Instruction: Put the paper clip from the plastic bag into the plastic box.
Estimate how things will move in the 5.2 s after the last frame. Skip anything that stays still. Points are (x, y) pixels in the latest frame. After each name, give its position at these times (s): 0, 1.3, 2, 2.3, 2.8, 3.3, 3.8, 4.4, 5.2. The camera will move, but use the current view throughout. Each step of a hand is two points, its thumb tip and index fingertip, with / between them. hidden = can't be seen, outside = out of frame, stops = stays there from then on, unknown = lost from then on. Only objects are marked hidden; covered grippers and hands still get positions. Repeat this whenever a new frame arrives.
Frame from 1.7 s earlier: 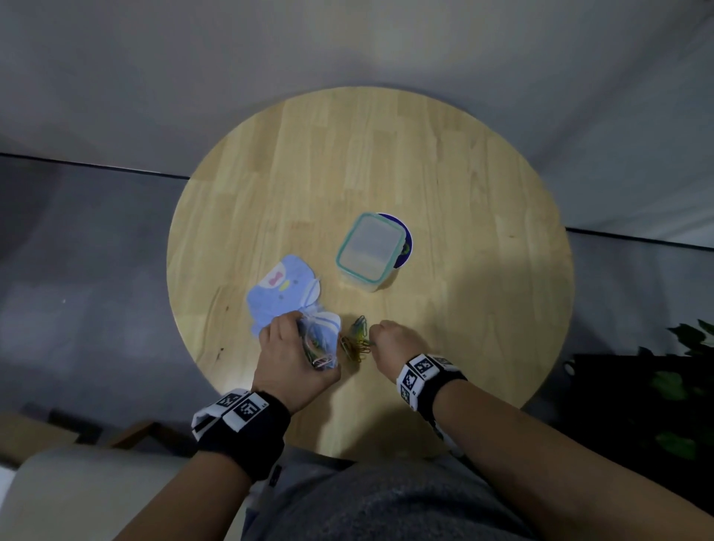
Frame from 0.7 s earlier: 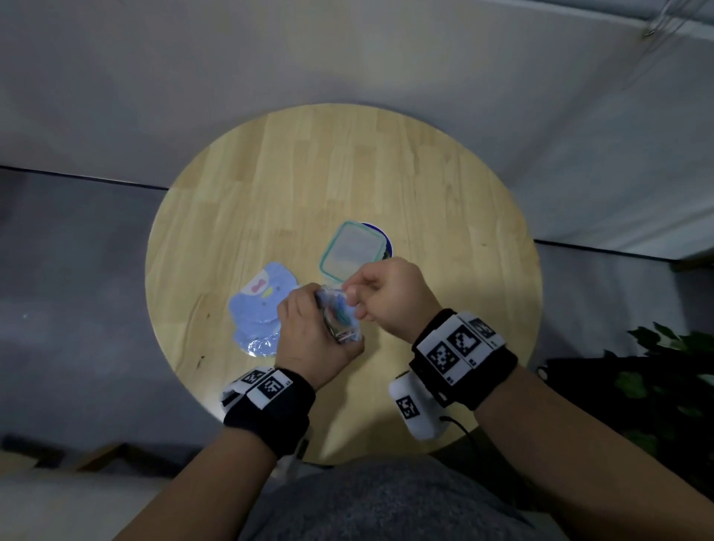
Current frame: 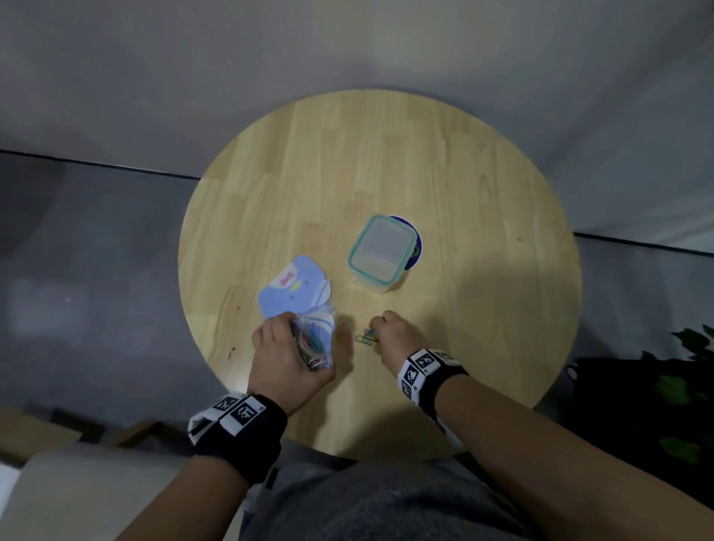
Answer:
plastic bag of colorful paper clips: (315, 339) (384, 324) (392, 317) (391, 312) (386, 317) (396, 322) (398, 321) (373, 301) (320, 330)
left hand: (330, 364)/(298, 323) (402, 342)/(376, 299) (409, 342)/(377, 292) (407, 348)/(404, 328) (410, 346)/(408, 334) (415, 334)/(416, 329) (409, 321)/(412, 323) (396, 313)/(373, 290) (343, 358)/(311, 306)
right hand: (382, 344)/(375, 327) (388, 319)/(385, 318) (414, 315)/(401, 316) (406, 330)/(391, 286) (402, 333)/(381, 319) (404, 322)/(387, 318) (426, 324)/(404, 313) (408, 301)/(396, 304) (388, 336)/(386, 304)

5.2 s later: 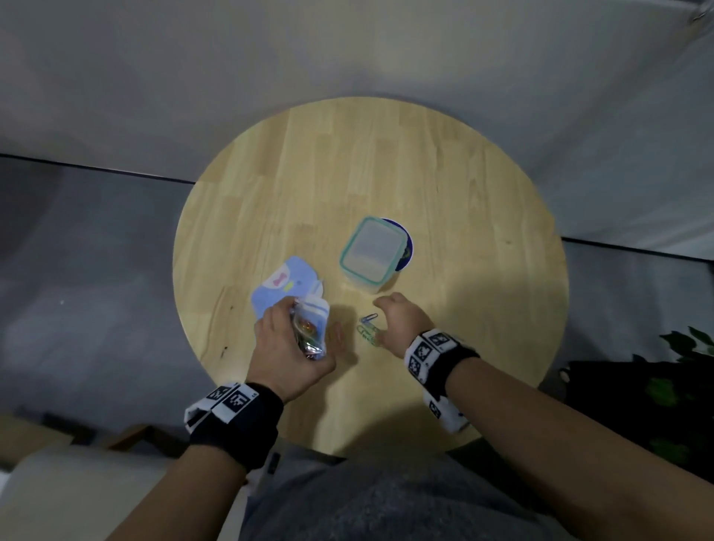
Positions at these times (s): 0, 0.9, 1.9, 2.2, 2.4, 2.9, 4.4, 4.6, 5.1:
plastic bag of colorful paper clips: (310, 328) (320, 344) (326, 325) (300, 335) (298, 331) (304, 326) (287, 362) (289, 363) (273, 364)
green paper clip: (367, 332) (368, 340) (370, 341) (367, 340) (369, 340) (363, 338) (364, 347) (365, 352) (327, 324)
left hand: (333, 355)/(302, 305) (335, 373)/(309, 318) (344, 345)/(310, 300) (316, 361)/(284, 311) (313, 358)/(282, 306) (319, 352)/(289, 301) (302, 392)/(272, 335) (305, 395)/(273, 336) (291, 395)/(257, 340)
right hand: (379, 335)/(377, 305) (382, 346)/(384, 343) (389, 314)/(384, 310) (385, 344)/(379, 333) (384, 347)/(384, 342) (371, 340)/(373, 334) (376, 353)/(376, 346) (377, 355)/(376, 347) (332, 334)/(336, 333)

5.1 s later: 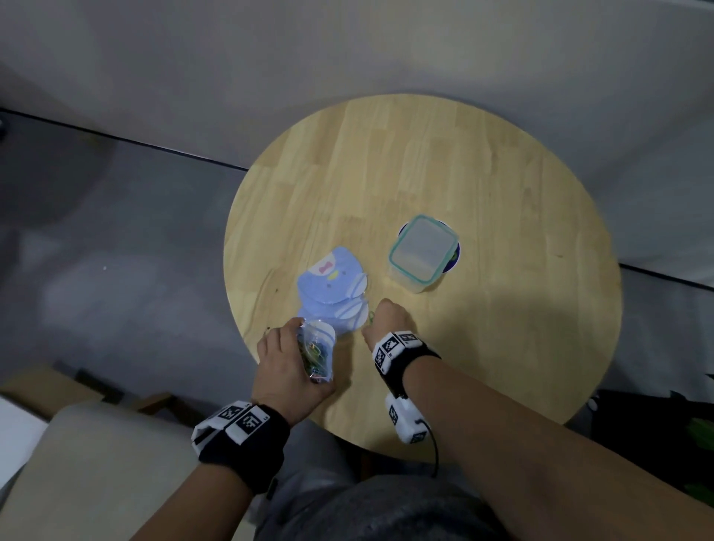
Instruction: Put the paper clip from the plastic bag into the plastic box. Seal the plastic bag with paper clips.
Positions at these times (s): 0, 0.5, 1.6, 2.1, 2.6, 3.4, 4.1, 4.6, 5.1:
plastic bag of colorful paper clips: (317, 349) (327, 348) (384, 327) (416, 298) (443, 337) (475, 323) (482, 292) (490, 289) (497, 298)
green paper clip: (370, 317) (378, 328) (397, 294) hidden hidden hidden hidden hidden hidden
left hand: (331, 381)/(303, 324) (337, 378)/(315, 324) (396, 342)/(370, 298) (431, 321)/(395, 280) (454, 365)/(447, 347) (478, 313)/(479, 309) (481, 275)/(483, 279) (499, 263)/(501, 253) (514, 272)/(513, 262)
right hand: (372, 327)/(378, 326) (388, 335)/(387, 329) (393, 315)/(395, 301) (414, 329)/(410, 324) (463, 342)/(449, 335) (480, 308)/(473, 285) (515, 255)/(520, 227) (522, 271)/(531, 276) (514, 272)/(523, 283)

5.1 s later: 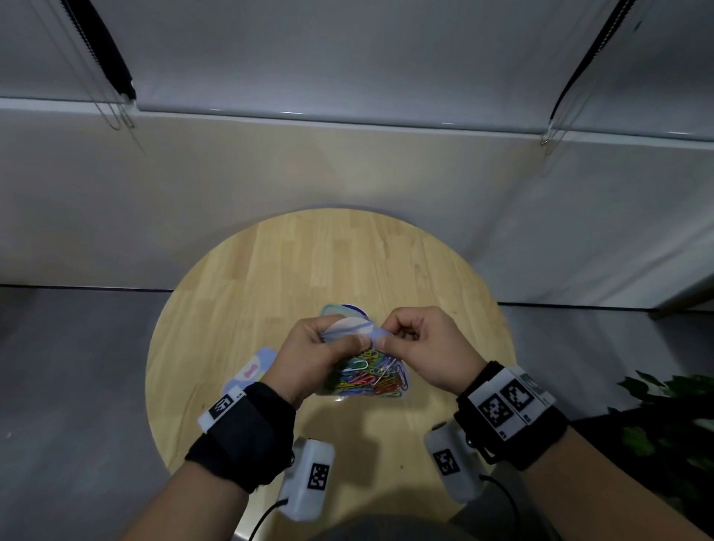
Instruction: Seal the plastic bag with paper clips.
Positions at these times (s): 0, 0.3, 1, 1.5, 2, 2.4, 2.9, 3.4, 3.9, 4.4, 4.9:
plastic bag of colorful paper clips: (366, 364) (362, 373) (367, 378) (376, 385) (377, 382) (384, 383) (385, 380) (389, 381) (382, 382) (381, 380) (380, 365)
left hand: (367, 341)/(372, 332) (374, 350)/(373, 347) (374, 346)/(368, 351) (392, 347)/(386, 354) (383, 344)/(381, 351) (389, 347)/(384, 354) (381, 347)/(375, 353) (381, 348)/(371, 357) (371, 354)/(357, 363) (361, 351)/(352, 362) (374, 348)/(367, 358)
right hand: (375, 339)/(382, 347) (377, 351)/(384, 357) (391, 342)/(392, 350) (389, 344)/(394, 352) (398, 343)/(401, 350) (390, 348)/(397, 355) (393, 350)/(398, 356) (391, 349)/(396, 354) (385, 354)/(387, 356) (386, 350)/(386, 353) (376, 348)/(381, 352)

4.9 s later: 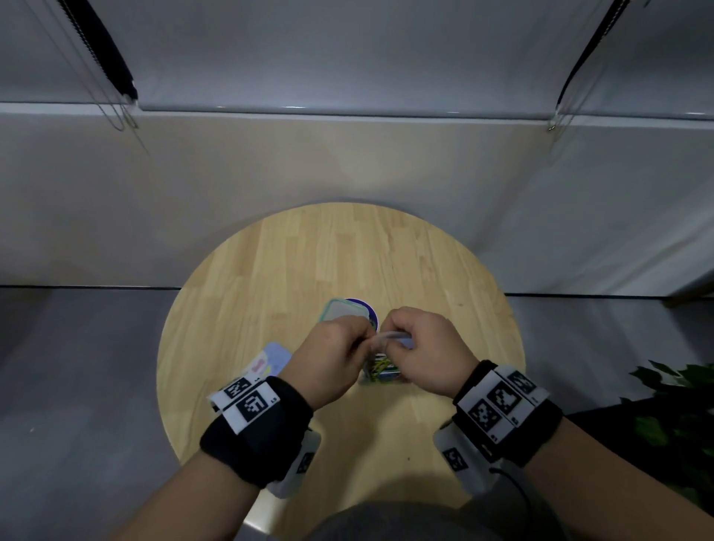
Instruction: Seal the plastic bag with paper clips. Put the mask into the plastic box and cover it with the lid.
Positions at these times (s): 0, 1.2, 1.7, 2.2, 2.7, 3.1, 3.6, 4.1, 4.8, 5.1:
plastic bag of colorful paper clips: (384, 359) (400, 380) (391, 378) (399, 369) stops
blue cartoon-print masks: (268, 361) (268, 361) (268, 361) (268, 361) (268, 361) (268, 361) (268, 361) (259, 377) (250, 375) (249, 358)
clear plastic box: (345, 315) (340, 331) (340, 361) (346, 399) (346, 417) (342, 427) stops
clear lid with teal rim: (346, 311) (339, 324) (339, 355) (344, 395) (345, 415) (341, 426) (342, 431) (341, 425) (332, 406) (371, 391)
left hand: (377, 342)/(370, 352) (327, 365)/(332, 336) (345, 405)/(337, 381) (330, 406)/(325, 408) (335, 413)/(320, 418) (344, 453)/(324, 478) (323, 425)/(315, 432) (259, 374)/(227, 371) (260, 395)/(252, 399) (257, 374)/(261, 372)
right hand: (379, 342)/(384, 346) (429, 393)/(426, 400) (387, 365)/(385, 365) (368, 402)/(367, 406) (367, 417)/(368, 418) (355, 402)/(359, 367) (360, 433)/(362, 427) (366, 431)/(380, 410) (374, 415)/(383, 399) (402, 388)/(400, 361)

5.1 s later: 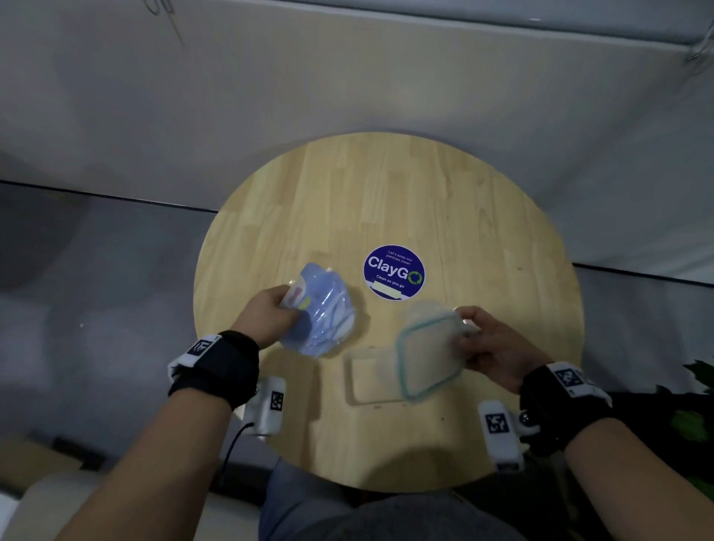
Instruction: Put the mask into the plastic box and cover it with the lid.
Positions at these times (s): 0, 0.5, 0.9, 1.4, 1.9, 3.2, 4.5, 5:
blue cartoon-print masks: (319, 310) (391, 359) (394, 370) (392, 376) (386, 367) (389, 384) (388, 369) (388, 369)
clear lid with teal rim: (430, 355) (468, 416) (445, 446) (427, 424) (425, 435) (458, 465) (391, 369) (388, 366)
left hand: (299, 314)/(302, 312) (362, 355)/(369, 348) (374, 357)/(378, 335) (387, 349)/(377, 348) (353, 347)/(374, 317) (353, 400)/(358, 389) (350, 364)/(352, 357) (359, 369)/(350, 343)
right hand: (456, 353)/(457, 323) (455, 307)/(435, 346) (420, 369)/(427, 381) (403, 362)/(415, 365) (402, 366)/(410, 373) (400, 404)/(397, 388) (407, 373)/(413, 346) (401, 367)/(418, 344)

